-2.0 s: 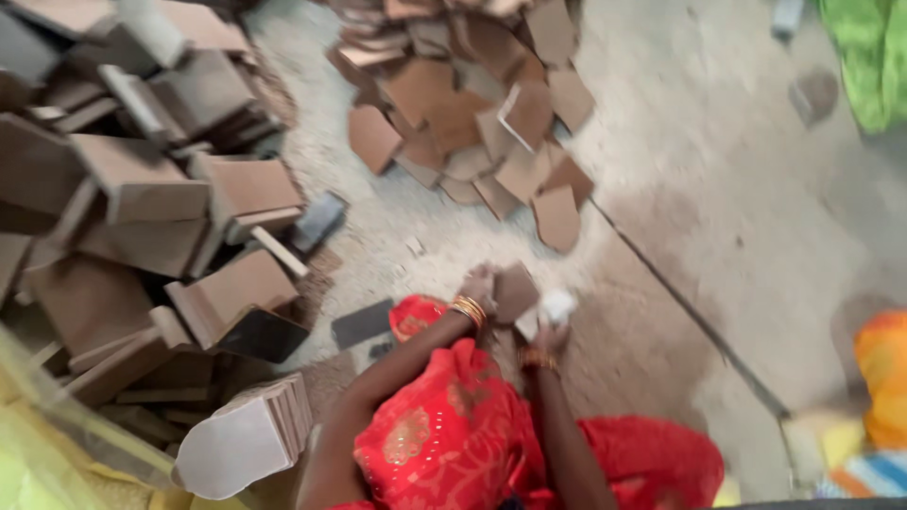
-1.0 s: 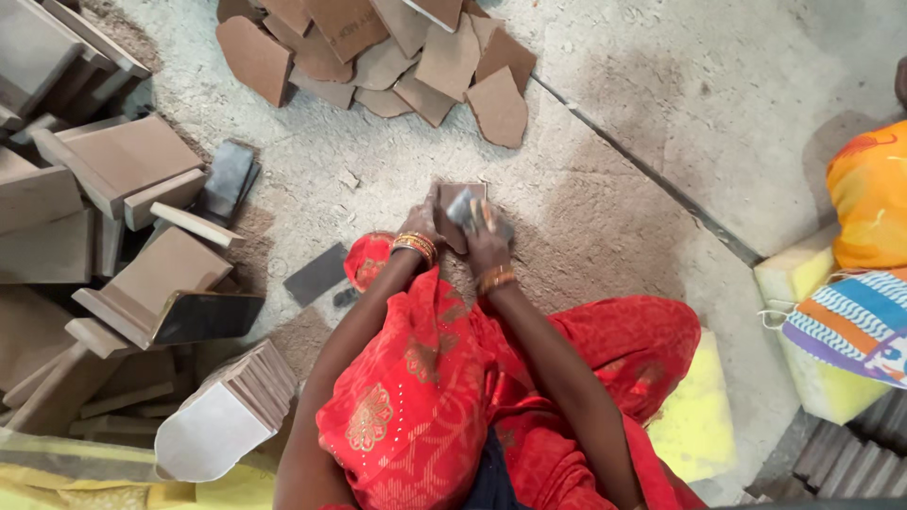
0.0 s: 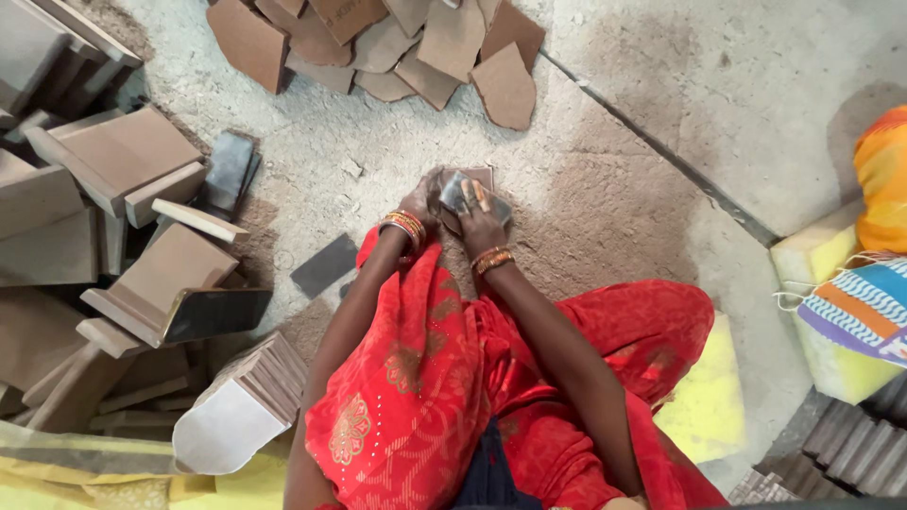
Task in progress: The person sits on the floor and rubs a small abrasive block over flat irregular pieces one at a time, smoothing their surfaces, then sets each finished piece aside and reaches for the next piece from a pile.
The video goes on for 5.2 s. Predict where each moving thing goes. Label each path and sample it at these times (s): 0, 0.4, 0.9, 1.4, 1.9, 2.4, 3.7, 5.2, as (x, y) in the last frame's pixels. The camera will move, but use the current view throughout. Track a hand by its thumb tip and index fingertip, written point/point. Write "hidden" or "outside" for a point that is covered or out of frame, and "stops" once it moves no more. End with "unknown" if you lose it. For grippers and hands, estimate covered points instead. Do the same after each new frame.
small grey abrasive block: (475, 200) (479, 221) (473, 197) (466, 166) (470, 151) (481, 195) (511, 248) (485, 220)
pinkish-brown arched flat piece: (466, 195) (470, 198) (464, 168) (463, 168) (460, 167) (461, 169) (468, 143) (450, 190)
left hand: (447, 210)/(443, 152) (464, 232)/(416, 163) (457, 210)/(405, 165) (460, 209)/(399, 170) (463, 208)/(397, 161) (461, 210)/(424, 149) (487, 181)/(506, 154) (446, 231)/(424, 158)
right hand: (463, 211)/(454, 198) (465, 231)/(454, 209) (459, 207)/(449, 189) (455, 181)/(445, 166) (455, 165)/(456, 163) (467, 207)/(463, 199) (513, 270)/(514, 245) (472, 226)/(469, 206)

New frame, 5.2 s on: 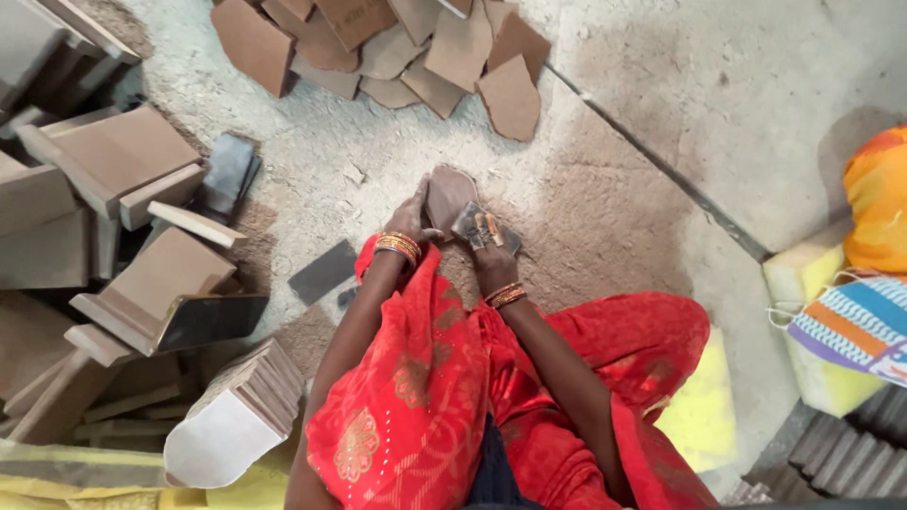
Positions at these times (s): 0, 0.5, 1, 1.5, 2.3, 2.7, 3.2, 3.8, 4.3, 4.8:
small grey abrasive block: (486, 229) (471, 200) (452, 174) (456, 200) (484, 249) (478, 246) (476, 201) (460, 209) (477, 192) (508, 234)
left hand: (445, 238)/(426, 166) (447, 237)/(415, 165) (445, 224)/(398, 162) (444, 231)/(400, 171) (440, 227)/(435, 187) (438, 236)/(434, 196) (413, 222)/(432, 193) (417, 213)/(422, 179) (431, 232)/(412, 178) (451, 200)/(459, 158)
right hand: (473, 235)/(470, 215) (463, 212)/(451, 199) (428, 189)/(427, 171) (443, 217)/(434, 197) (477, 262)/(470, 234) (478, 254)/(462, 229) (472, 217)/(458, 198) (442, 222)/(441, 212) (464, 203)/(453, 178) (512, 259)/(503, 229)

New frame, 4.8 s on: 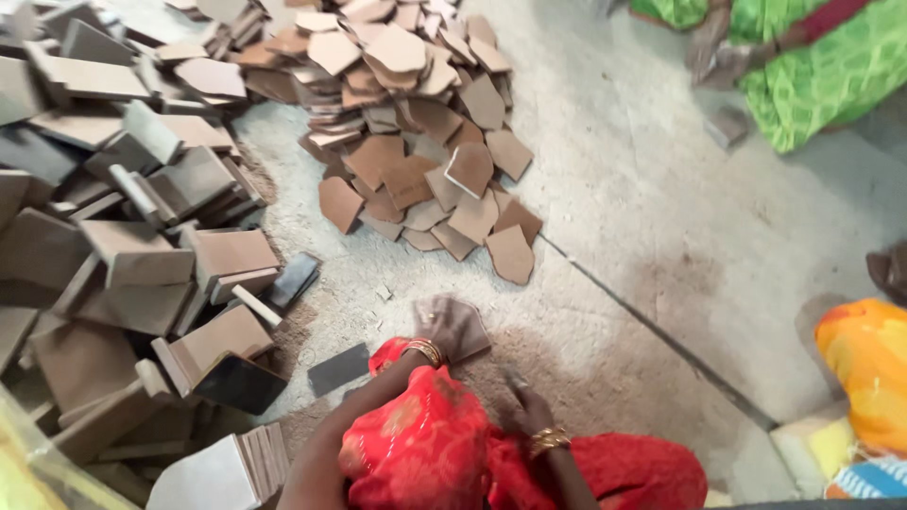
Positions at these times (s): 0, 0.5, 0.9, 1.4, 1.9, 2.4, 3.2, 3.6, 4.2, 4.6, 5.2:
small grey abrasive block: (513, 381) (558, 367) (567, 349) (569, 355) (571, 360) (572, 366) hidden hidden (546, 369) (540, 378) (542, 384)
pinkish-brown arched flat piece: (456, 329) (464, 320) (286, 383) (191, 491) (204, 482) (211, 483) (210, 483) (210, 480) (200, 491) stops
black smartphone: (240, 384) (240, 384) (240, 384) (240, 384) (240, 384) (240, 384) (240, 384) (240, 384) (240, 384) (228, 366) (230, 361)
left hand: (463, 341)/(474, 307) (451, 320)/(470, 287) (294, 404)/(278, 326) (219, 508)/(184, 424) (225, 498)/(196, 412) (255, 488)/(221, 396) (252, 490)/(226, 400) (247, 490)/(229, 398) (322, 338)/(234, 340) (259, 332)/(181, 388) (263, 335)/(186, 383)
right hand: (516, 407)/(509, 376) (556, 381)/(557, 373) (558, 395)/(556, 387) (556, 366)/(553, 361) (565, 380)/(559, 359) (569, 387)/(559, 360) (562, 388)/(557, 360) (554, 379)/(554, 365) (547, 397)/(547, 369) (544, 400)/(550, 380) (545, 405)/(546, 386)

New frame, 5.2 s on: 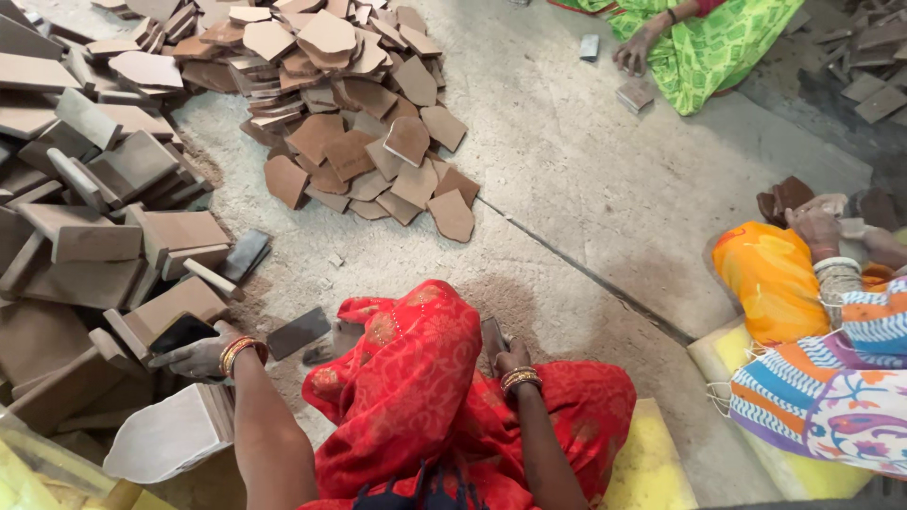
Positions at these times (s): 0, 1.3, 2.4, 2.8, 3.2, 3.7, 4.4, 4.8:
small grey abrasive block: (493, 340) hidden hidden (495, 341) (491, 343) (489, 356) (490, 355) (476, 322)
tan and dark brown arched flat piece: (451, 215) (451, 215) (451, 215) (451, 215) (451, 215) (455, 217) (433, 287) (434, 284)
black smartphone: (184, 340) (206, 343) (191, 337) (199, 348) stops
left hand: (217, 320)/(139, 369) (341, 358)/(317, 336) (230, 309)/(146, 359) (279, 327)/(209, 351) (358, 298)/(348, 280) (457, 245)/(464, 235) (421, 299)/(418, 274) (435, 335)/(414, 276)
right hand: (497, 358)/(498, 342) (499, 341)/(496, 333) (498, 346)/(497, 336) (498, 357)/(498, 345) (486, 338)/(488, 332) (483, 345)/(482, 347) (483, 346)/(486, 350) (472, 323)/(480, 320)

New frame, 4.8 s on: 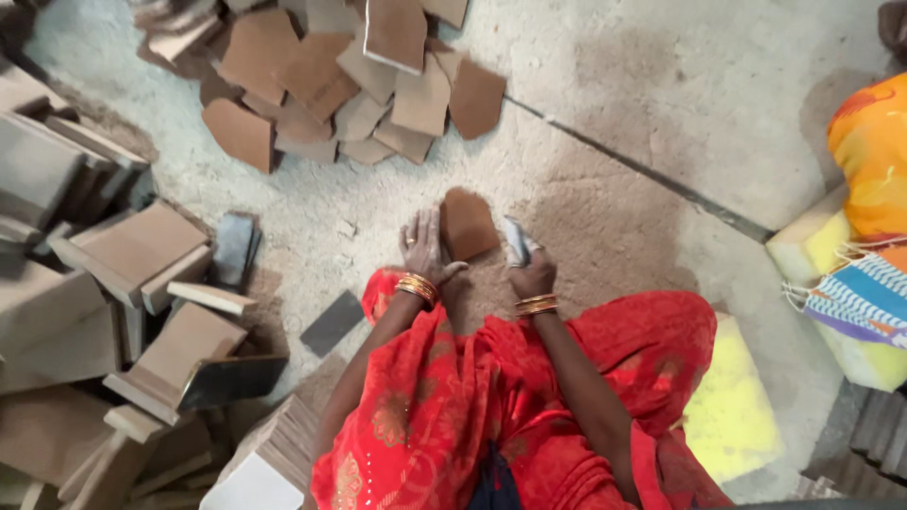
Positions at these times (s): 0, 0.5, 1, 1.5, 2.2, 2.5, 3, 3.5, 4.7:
small grey abrasive block: (516, 242) (491, 228) (479, 203) (484, 205) (487, 207) (497, 236) (495, 246) (487, 237) (488, 235)
left hand: (472, 264)/(434, 202) (466, 251)/(444, 177) stops
right hand: (512, 245)/(519, 238) (487, 240)/(475, 215) (473, 215)/(462, 196) (471, 216)/(463, 197) (486, 225)/(475, 207) (491, 239)/(477, 206) (488, 247)/(471, 216) (470, 238)/(462, 218) (472, 242)/(466, 217)

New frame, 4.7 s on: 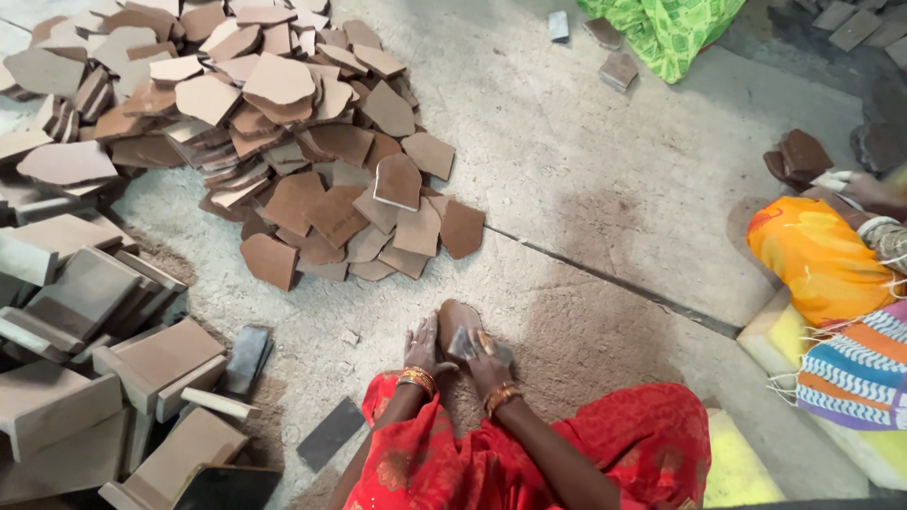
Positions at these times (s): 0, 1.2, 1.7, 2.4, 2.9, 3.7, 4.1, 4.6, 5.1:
small grey abrasive block: (480, 347) (480, 326) (485, 323) (485, 333) (478, 324) (484, 346) (478, 321) (488, 349) (498, 372)
left hand: (470, 367)/(436, 299) (465, 369)/(438, 303) (464, 370)/(438, 303) (462, 372)/(438, 307) (461, 370)/(439, 307) (464, 368)/(438, 304) (464, 369)/(440, 305) (467, 372)/(443, 307) (464, 381)/(441, 318)
right hand: (465, 355)/(459, 331) (483, 335)/(462, 318) (484, 336)/(476, 325) (481, 343)/(473, 313) (473, 338)/(469, 334) (488, 354)/(468, 323) (478, 328)/(466, 310) (483, 361)/(472, 339) (492, 377)/(479, 347)

